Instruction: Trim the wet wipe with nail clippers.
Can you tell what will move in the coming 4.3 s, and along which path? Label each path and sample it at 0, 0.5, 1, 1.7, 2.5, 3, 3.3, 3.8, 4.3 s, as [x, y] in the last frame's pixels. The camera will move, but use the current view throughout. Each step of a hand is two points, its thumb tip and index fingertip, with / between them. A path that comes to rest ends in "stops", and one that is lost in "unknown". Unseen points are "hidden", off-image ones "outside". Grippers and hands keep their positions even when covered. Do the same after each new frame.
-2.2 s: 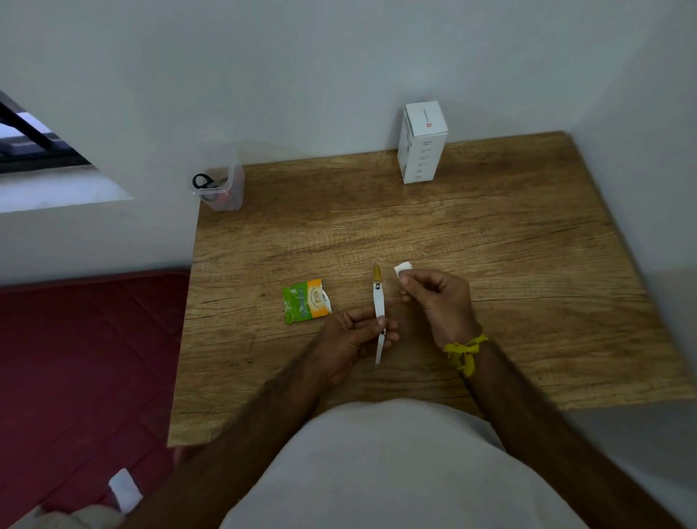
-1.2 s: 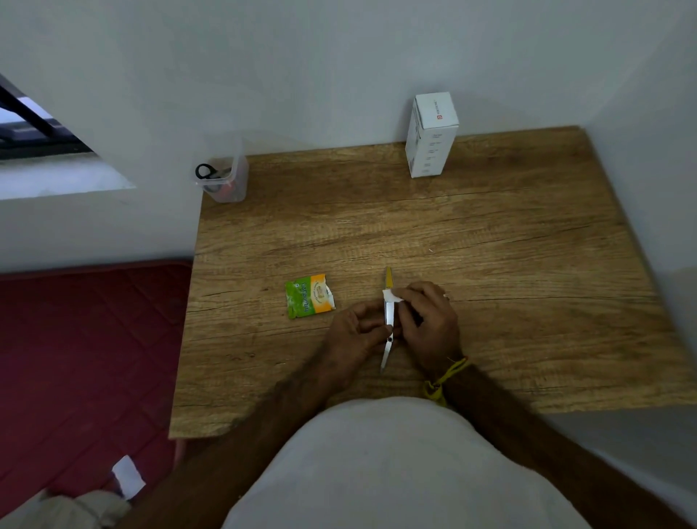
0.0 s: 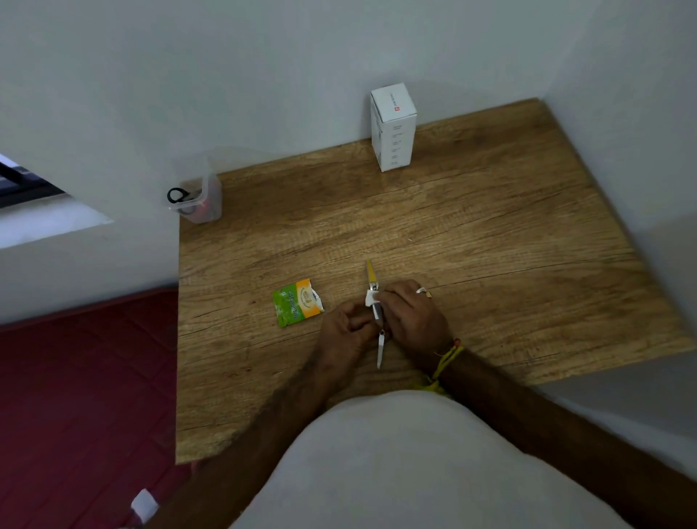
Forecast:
silver and yellow nail clippers: [377, 309] [377, 310] [378, 312] [378, 309] [376, 309] [376, 306] [365, 281] stops
small white wet wipe: [371, 298] [370, 298] [372, 302] [373, 312] [377, 323] [377, 328] [385, 309] [374, 312] [374, 311]
left hand: [385, 324]/[383, 300] [383, 325]/[384, 300] [386, 330]/[382, 300] [384, 332]/[383, 301] [372, 326]/[381, 301] [376, 311]/[380, 302] [374, 288]/[369, 283] stops
right hand: [383, 300]/[377, 292] [383, 303]/[377, 294] [384, 306]/[378, 300] [386, 313]/[380, 306] [389, 324]/[381, 316] [391, 326]/[382, 320] [402, 310]/[396, 300] [383, 316]/[381, 307] [383, 316]/[380, 306]

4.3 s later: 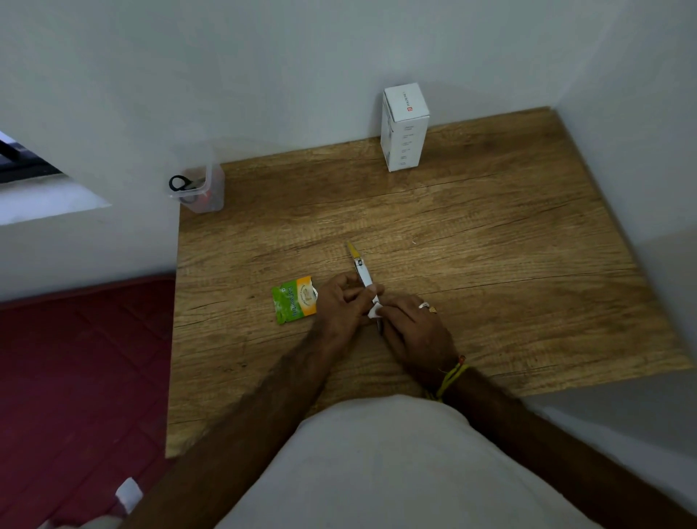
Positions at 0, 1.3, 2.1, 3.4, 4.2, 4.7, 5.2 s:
silver and yellow nail clippers: [367, 280] [366, 278] [375, 306] [375, 312] stops
small white wet wipe: [375, 312] [376, 337] [391, 281] [373, 293] [374, 295] [374, 285] [376, 292]
left hand: [373, 290]/[366, 282] [374, 287]/[369, 281] [379, 312]/[387, 295] [375, 308]/[388, 307] [377, 310]/[388, 308] [377, 311]/[387, 298] [377, 311]/[389, 301]
right hand: [384, 318]/[380, 308] [380, 330]/[382, 327] [397, 285]/[398, 283] [389, 293]/[379, 286] [383, 289]/[380, 289] [387, 282]/[384, 282] [383, 289]/[380, 286]

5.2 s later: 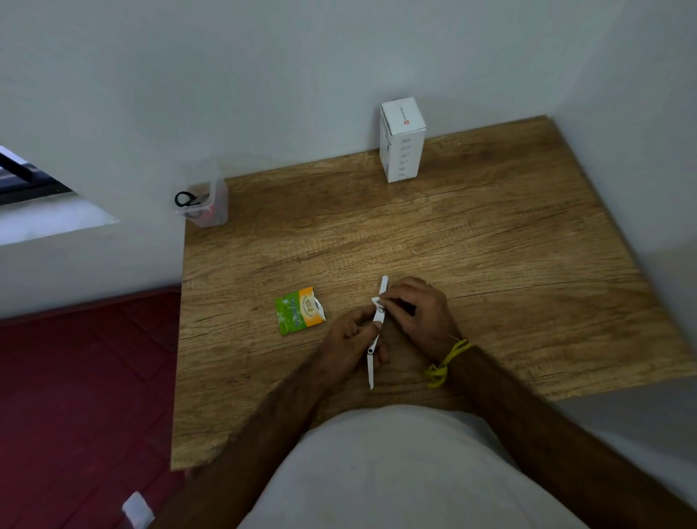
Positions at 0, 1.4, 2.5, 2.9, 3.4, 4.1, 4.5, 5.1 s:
small white wet wipe: [377, 302] [376, 284] [379, 276] [385, 271] [373, 304] [378, 305] [372, 313] [374, 322]
left hand: [379, 321]/[390, 311] [378, 323]/[388, 311] [379, 323]/[388, 311] [380, 322]/[387, 310] [378, 325]/[387, 303] [379, 324]/[387, 303] [380, 325]/[384, 300] [369, 307]/[381, 303]
right hand: [384, 299]/[382, 297] [377, 285]/[382, 289] [378, 272]/[383, 278] [388, 267]/[392, 273] [381, 306]/[378, 305] [383, 308]/[382, 305] [382, 313]/[383, 311] [381, 318]/[381, 315]

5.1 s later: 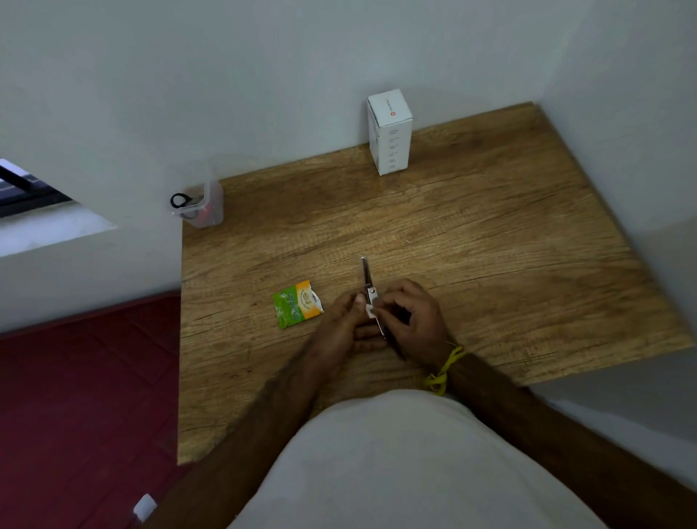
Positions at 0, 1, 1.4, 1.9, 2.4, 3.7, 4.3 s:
small white wet wipe: [370, 311] [369, 324] [372, 321] [384, 338] [380, 342] [395, 365] [398, 368]
left hand: [365, 296]/[377, 292] [367, 300]/[371, 289] [369, 300]/[370, 288] [378, 307]/[376, 301] stops
right hand: [377, 306]/[377, 304] [375, 318]/[377, 317] [377, 317]/[378, 316] [389, 331]/[390, 330] [389, 335]/[391, 337] [398, 353]/[402, 351] [396, 359]/[405, 357]

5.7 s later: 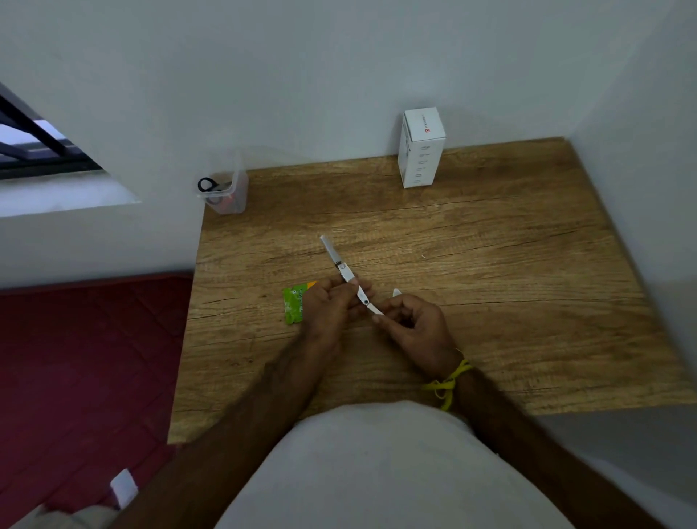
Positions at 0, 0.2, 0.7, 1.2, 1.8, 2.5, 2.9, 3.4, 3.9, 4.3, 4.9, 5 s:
silver and yellow nail clippers: [351, 279] [355, 284] [377, 296] [374, 298] [378, 285] [353, 271] [362, 281] [365, 279] [355, 296] [354, 307] [341, 295] [315, 284]
small white wet wipe: [396, 292] [396, 292] [396, 292] [396, 292] [396, 292] [396, 292] [396, 292] [396, 292] [396, 292] [398, 299] [374, 279] [346, 272]
left hand: [356, 283]/[362, 282] [360, 289]/[363, 288] [376, 301]/[384, 297] [376, 309]/[379, 321] [367, 297]/[368, 283] [356, 279]/[372, 278] [356, 291]/[367, 286] [363, 277]/[374, 271] [354, 294]/[364, 290] [352, 301]/[366, 298] [342, 304]/[341, 292] [320, 293]/[317, 280]
right hand: [377, 321]/[378, 313] [388, 308]/[388, 302] [383, 294]/[385, 291] [377, 282]/[386, 259] [397, 257]/[397, 258] [381, 276]/[381, 279] [390, 272]/[388, 281] [371, 284]/[369, 295] [392, 283]/[401, 288] [395, 290]/[399, 289] [372, 271]/[378, 273] [349, 266]/[355, 266]

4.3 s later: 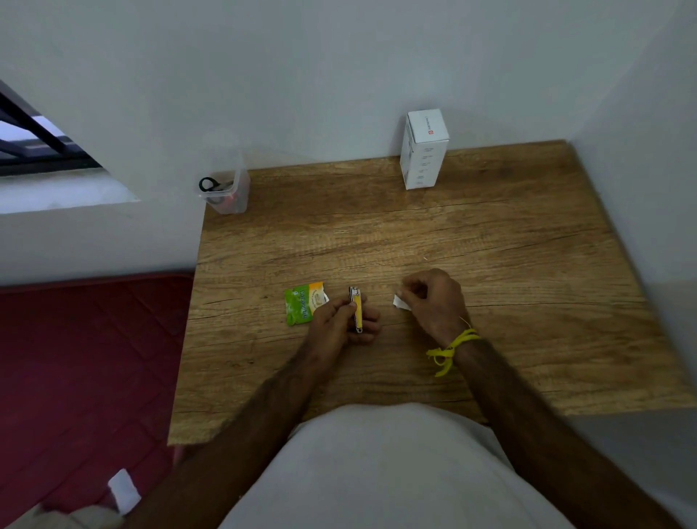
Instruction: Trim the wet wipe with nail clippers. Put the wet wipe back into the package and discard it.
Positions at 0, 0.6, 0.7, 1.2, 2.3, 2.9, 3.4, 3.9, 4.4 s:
silver and yellow nail clippers: [356, 309] [343, 296] [317, 286] [217, 190] [226, 183] stops
small white wet wipe: [401, 302] [380, 277] [355, 269] [310, 234] [317, 232] [347, 290] [333, 296] [326, 300] [324, 301]
green and orange wipe packet: [305, 303] [305, 303] [305, 303] [305, 303] [310, 308] [325, 308] stops
left hand: [354, 303]/[367, 299] [344, 306]/[343, 294] [322, 294]/[319, 281] [212, 199]/[207, 186] [324, 322]/[307, 282] [343, 322]/[320, 287] stops
right hand: [397, 291]/[401, 291] [374, 273]/[380, 274] [352, 267]/[357, 268] [311, 229]/[318, 238] [317, 229]/[322, 244] [354, 295]/[351, 285] [340, 299]/[337, 294] [334, 305]/[330, 290] [330, 300]/[325, 287]

